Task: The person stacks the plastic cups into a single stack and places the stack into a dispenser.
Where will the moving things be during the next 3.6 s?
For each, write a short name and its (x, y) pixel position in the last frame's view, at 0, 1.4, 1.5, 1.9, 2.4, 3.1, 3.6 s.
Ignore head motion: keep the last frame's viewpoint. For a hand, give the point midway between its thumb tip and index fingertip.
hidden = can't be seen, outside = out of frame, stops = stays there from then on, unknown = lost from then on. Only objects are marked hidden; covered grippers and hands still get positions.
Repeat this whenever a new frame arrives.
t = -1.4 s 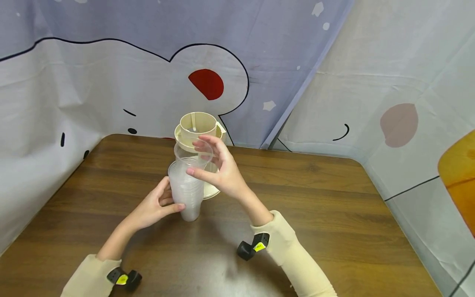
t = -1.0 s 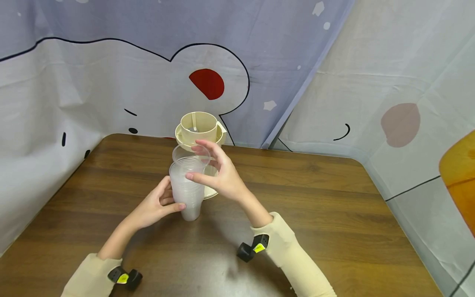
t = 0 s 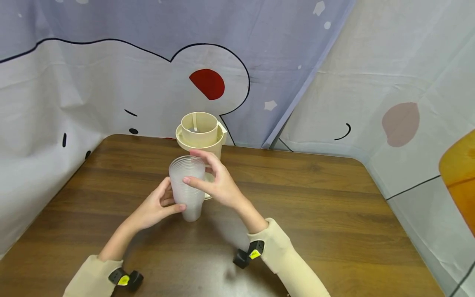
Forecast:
stack of clear plastic cups: (189, 189) (189, 189) (189, 188) (189, 188) (189, 188) (189, 179) (190, 166)
left hand: (186, 192) (182, 190) (183, 191) (184, 192) (183, 191) (182, 181) (183, 169)
right hand: (190, 165) (199, 187) (199, 188) (198, 188) (198, 188) (199, 177) (200, 165)

